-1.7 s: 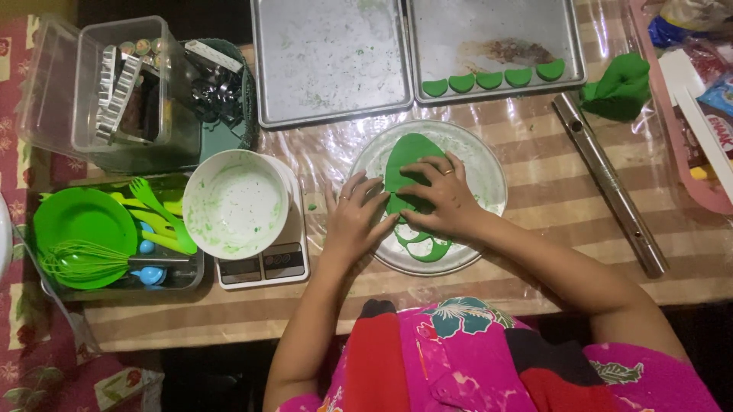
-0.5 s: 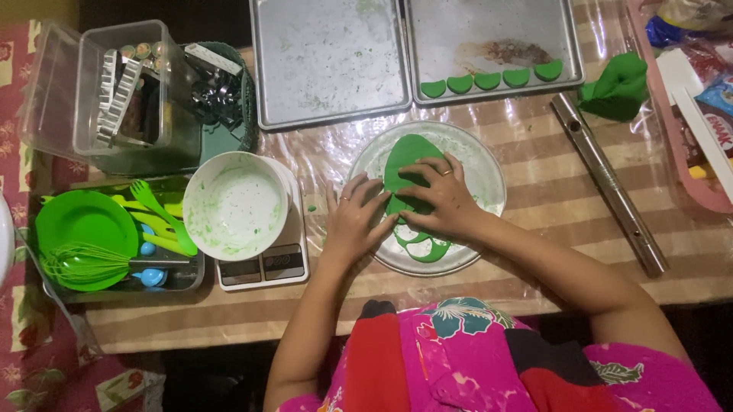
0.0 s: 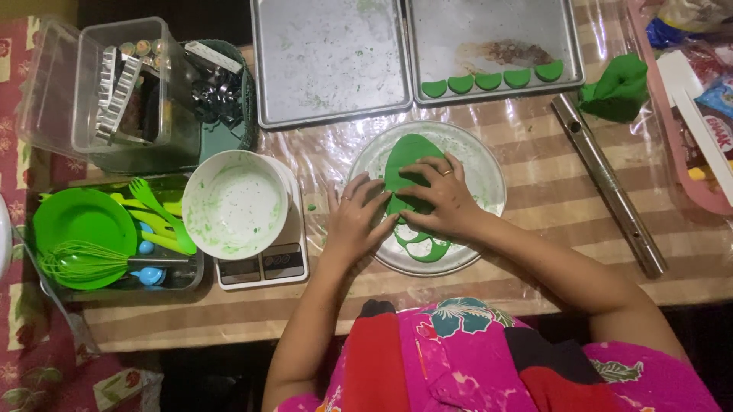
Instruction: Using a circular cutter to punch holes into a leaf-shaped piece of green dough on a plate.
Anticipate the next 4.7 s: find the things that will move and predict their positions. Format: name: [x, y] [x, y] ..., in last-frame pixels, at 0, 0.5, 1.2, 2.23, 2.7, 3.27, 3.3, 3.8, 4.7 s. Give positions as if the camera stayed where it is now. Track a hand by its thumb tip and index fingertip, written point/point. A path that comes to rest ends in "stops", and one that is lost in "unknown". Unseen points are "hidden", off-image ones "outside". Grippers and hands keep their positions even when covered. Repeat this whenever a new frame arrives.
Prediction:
left hand: [397, 216]/[390, 195] [397, 216]/[390, 196] [397, 216]/[389, 196] [397, 216]/[390, 196] [397, 216]/[389, 195] [389, 211]/[382, 193] [387, 210]/[381, 193] [385, 206]/[381, 193] [379, 203]/[381, 185]
right hand: [400, 213]/[398, 194] [399, 212]/[399, 194] [399, 212]/[399, 194] [399, 212]/[399, 194] [398, 212]/[398, 193] [397, 215]/[391, 193] [397, 215]/[390, 194] [396, 215]/[391, 198] [384, 216]/[389, 193]

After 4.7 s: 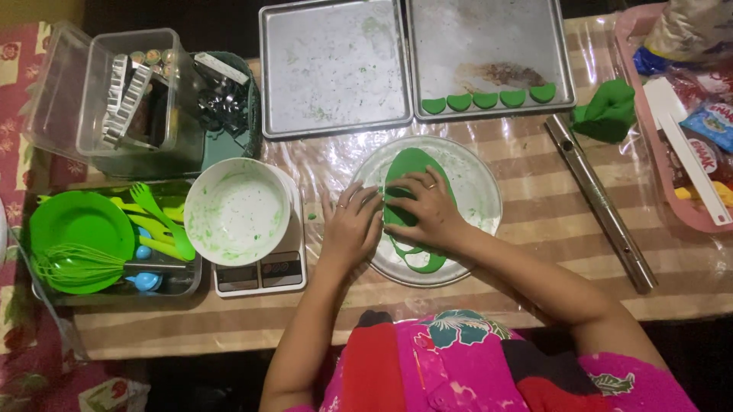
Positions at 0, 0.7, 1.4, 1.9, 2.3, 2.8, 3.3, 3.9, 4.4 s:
left hand: [380, 214]/[382, 197] [376, 214]/[382, 200] [375, 215]/[382, 200] [376, 214]/[381, 200] [376, 215]/[382, 199] [375, 213]/[382, 198] [380, 215]/[384, 202] [394, 227]/[387, 208] [396, 227]/[387, 208]
right hand: [384, 226]/[390, 204] [383, 228]/[391, 206] [383, 225]/[390, 206] [384, 225]/[389, 207] [387, 226]/[390, 205] [391, 218]/[392, 207] [393, 206]/[391, 205] [394, 210]/[392, 208] [395, 224]/[394, 204]

